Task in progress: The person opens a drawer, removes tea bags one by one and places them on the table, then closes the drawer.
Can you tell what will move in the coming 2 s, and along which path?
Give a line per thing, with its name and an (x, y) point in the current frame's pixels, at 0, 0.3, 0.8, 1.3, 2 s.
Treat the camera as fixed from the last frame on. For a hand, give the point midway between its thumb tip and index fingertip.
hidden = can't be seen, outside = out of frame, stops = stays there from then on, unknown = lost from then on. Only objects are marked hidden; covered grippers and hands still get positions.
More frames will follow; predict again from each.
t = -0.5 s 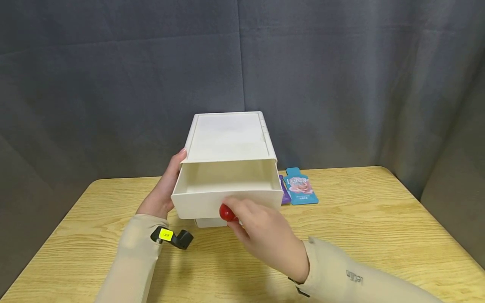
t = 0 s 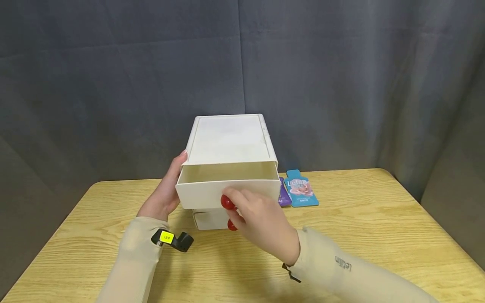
white drawer with red knob: (228, 192) (229, 186) (229, 181) (230, 176) (231, 176)
right hand: (228, 202) (227, 196) (228, 189) (228, 182) unknown

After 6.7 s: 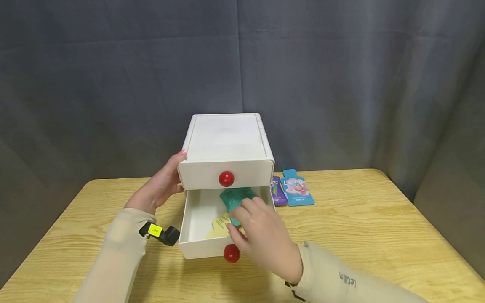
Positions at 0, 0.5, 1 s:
right hand: (232, 219) (228, 205) unknown

